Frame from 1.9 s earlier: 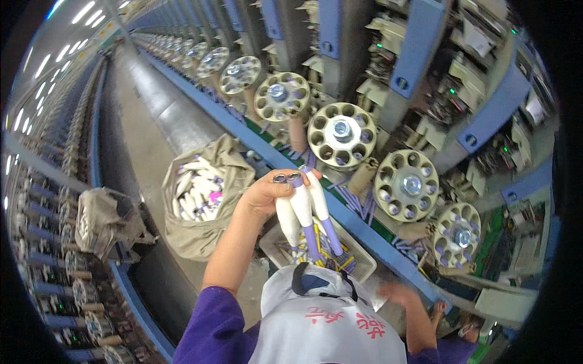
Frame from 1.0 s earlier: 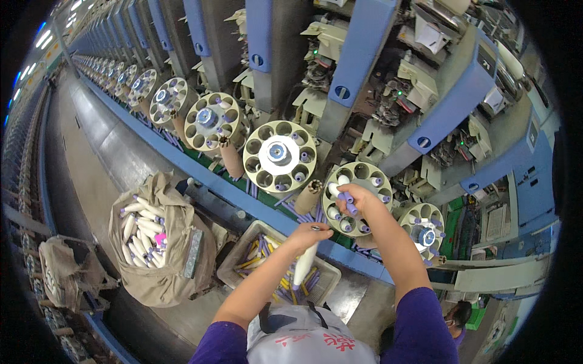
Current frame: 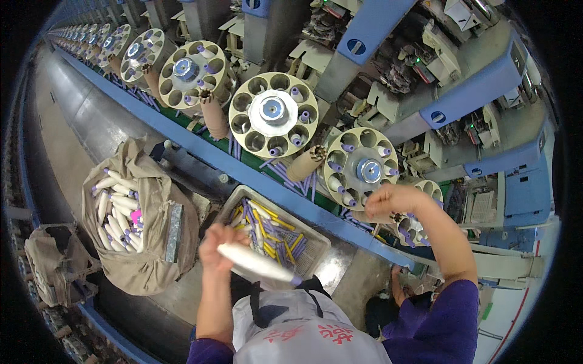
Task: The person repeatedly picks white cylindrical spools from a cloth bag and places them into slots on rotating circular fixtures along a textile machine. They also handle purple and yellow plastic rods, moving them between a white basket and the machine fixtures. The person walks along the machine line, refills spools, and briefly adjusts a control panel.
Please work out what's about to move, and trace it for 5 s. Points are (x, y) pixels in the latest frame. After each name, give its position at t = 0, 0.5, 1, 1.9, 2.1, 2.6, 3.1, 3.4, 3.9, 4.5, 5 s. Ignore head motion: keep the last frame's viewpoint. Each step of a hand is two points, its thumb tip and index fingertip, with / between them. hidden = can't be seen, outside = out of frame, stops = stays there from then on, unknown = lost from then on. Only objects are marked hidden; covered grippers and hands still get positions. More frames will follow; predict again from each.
bunch of white yarn spools with purple tips: (257, 263) (192, 301) (212, 302) (231, 273) (246, 268) (255, 267) (263, 261) (256, 263) (260, 264) (259, 270) (223, 317)
left hand: (206, 230)/(218, 241) (187, 263)/(170, 254) (227, 282)/(219, 270) (222, 244)/(220, 246) (240, 246)/(240, 249) (258, 253)/(258, 254) (267, 268)/(270, 257) (261, 274)/(263, 266) (263, 275)/(267, 264) (263, 286)/(266, 281) (228, 338)/(236, 325)
right hand: (373, 204)/(375, 210) (369, 173)/(379, 163) (350, 186)/(356, 190) (318, 243)/(317, 234) (272, 264)/(272, 263) (270, 248)/(274, 248) (259, 252)/(263, 249) (256, 241)/(256, 244) (264, 262)/(265, 263) (284, 280)/(286, 271) (231, 309)/(237, 295)

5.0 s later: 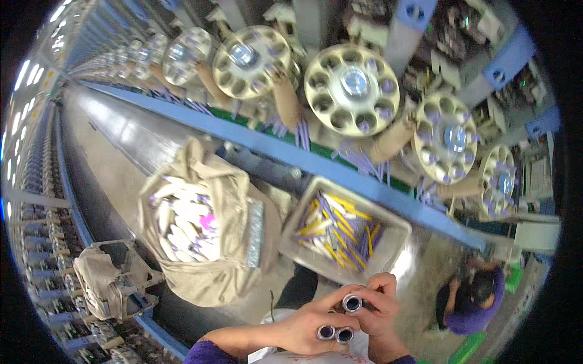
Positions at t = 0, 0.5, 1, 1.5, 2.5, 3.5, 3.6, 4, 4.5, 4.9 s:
bunch of white yarn spools with purple tips: (339, 323) outside (148, 269) (139, 120) (291, 189) (337, 94) (336, 86) (321, 78) hidden hidden
left hand: (344, 347)/(356, 330) outside/(168, 345) (78, 224)/(93, 207) (101, 82)/(118, 73) (279, 113)/(302, 122) (339, 74)/(338, 84) (342, 75)/(337, 86) (323, 56)/(328, 64) (369, 65)/(378, 94) outside
right hand: (345, 311)/(352, 293) (366, 336)/(361, 338) (477, 289)/(474, 292) (221, 197)/(220, 171) (391, 229)/(377, 229) (322, 82)/(310, 85) (318, 73)/(309, 77) (335, 99)/(324, 112) (422, 46)/(413, 68) (514, 245)/(519, 232)

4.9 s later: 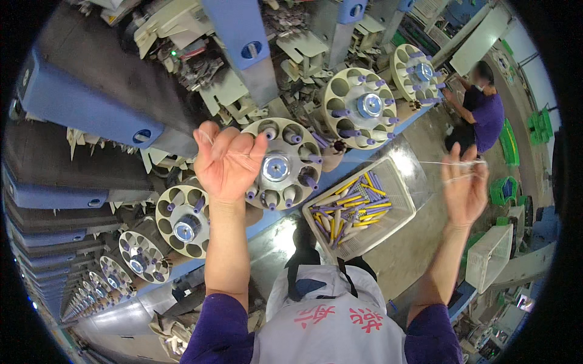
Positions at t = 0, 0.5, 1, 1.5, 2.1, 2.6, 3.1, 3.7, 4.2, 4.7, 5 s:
bunch of white yarn spools with purple tips: hidden hidden hidden hidden hidden hidden hidden hidden (339, 217) (307, 259) (306, 262)
left hand: (195, 134)/(202, 146) (278, 140)/(277, 143) (284, 197)/(274, 191) (260, 186)/(259, 185) (239, 166)/(241, 151) (268, 175)/(263, 159) (335, 230)/(332, 230) (333, 235)/(334, 233) (343, 222)/(339, 209) (299, 245)/(289, 244) (288, 240)/(279, 240)
right hand: (482, 177)/(482, 169) (469, 258)/(458, 262) (497, 289)/(502, 284) (329, 232)/(327, 222) (286, 206)/(287, 201) (349, 263)/(346, 254) (336, 216)/(341, 216) (356, 212)/(355, 209) (343, 227)/(342, 225) (343, 241)/(343, 239) (370, 208)/(367, 210)

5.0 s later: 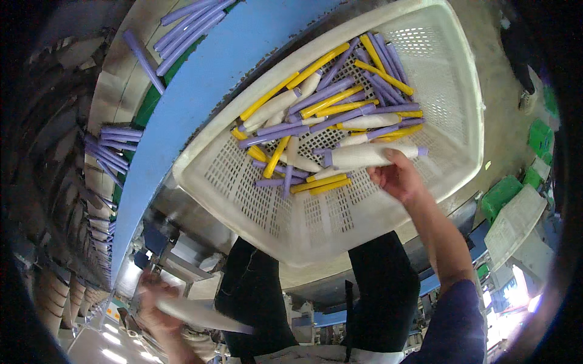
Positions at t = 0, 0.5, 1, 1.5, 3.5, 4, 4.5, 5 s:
bunch of white yarn spools with purple tips: (200, 316) (282, 245) (300, 260) (241, 233) hidden hidden hidden hidden
left hand: (149, 281)/(144, 267) (297, 259)/(279, 229) (275, 237)/(287, 223) (255, 264)/(236, 241) unknown
right hand: (382, 148)/(370, 145) (298, 213)/(287, 235) (343, 190)/(343, 176) (409, 139)/(411, 139) unknown

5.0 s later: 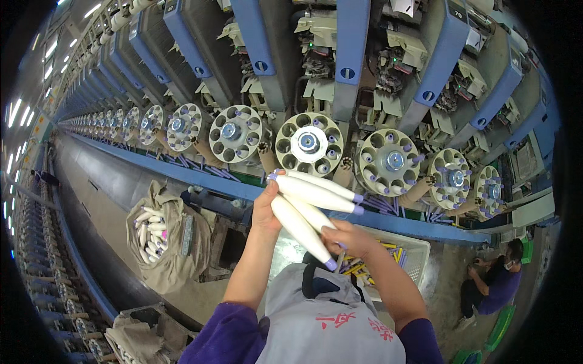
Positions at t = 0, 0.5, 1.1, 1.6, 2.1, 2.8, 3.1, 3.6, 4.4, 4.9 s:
bunch of white yarn spools with purple tips: (310, 209) (306, 220) (278, 166) (283, 133) hidden hidden hidden hidden hidden hidden
white yarn spool with purple tip: hidden hidden hidden hidden hidden (258, 111) (245, 111) (258, 106) (267, 121) hidden
left hand: (267, 182)/(278, 173) (283, 183)/(296, 185) (280, 142)/(284, 143) (294, 123)/(293, 128) (268, 91)/(267, 92) (238, 87)/(249, 90) (217, 97)/(227, 95) (223, 97)/(235, 95) (254, 109)/(256, 110) (298, 150)/(293, 133)
right hand: (334, 238)/(333, 246) (327, 209)/(321, 216) (288, 168)/(285, 176) (284, 129)/(286, 132) (299, 123)/(301, 127) (270, 103)/(276, 105) (314, 136)/(312, 141) (276, 121)/(272, 129) (281, 119)/(280, 125) (312, 141)/(316, 136)

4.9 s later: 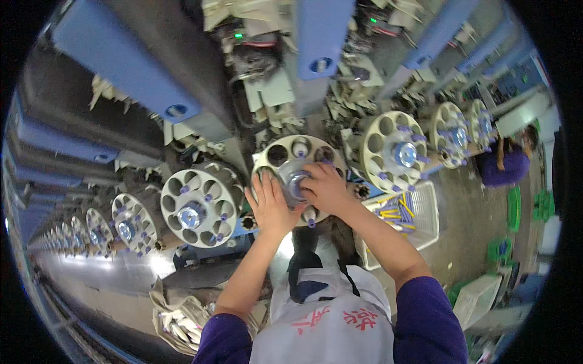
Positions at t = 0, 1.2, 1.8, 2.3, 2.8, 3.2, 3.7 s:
white yarn spool with yellow tip: hidden (427, 219) (405, 216) (402, 218) (375, 245) (399, 232) (358, 279)
yellow tube with white yarn: hidden hidden hidden hidden hidden (386, 260) (345, 274)
left hand: (295, 203)/(276, 184) (343, 218)/(343, 205) (371, 244)/(369, 243) (391, 242)/(389, 246) (374, 255)/(371, 255) (389, 262)/(383, 263) (355, 285)/(354, 273)
right hand: (310, 187)/(311, 178) (457, 297)/(456, 300) (392, 231)/(394, 228) (389, 248)/(387, 249) (378, 244)/(381, 241) (394, 267)/(398, 268) (373, 241)/(373, 240)

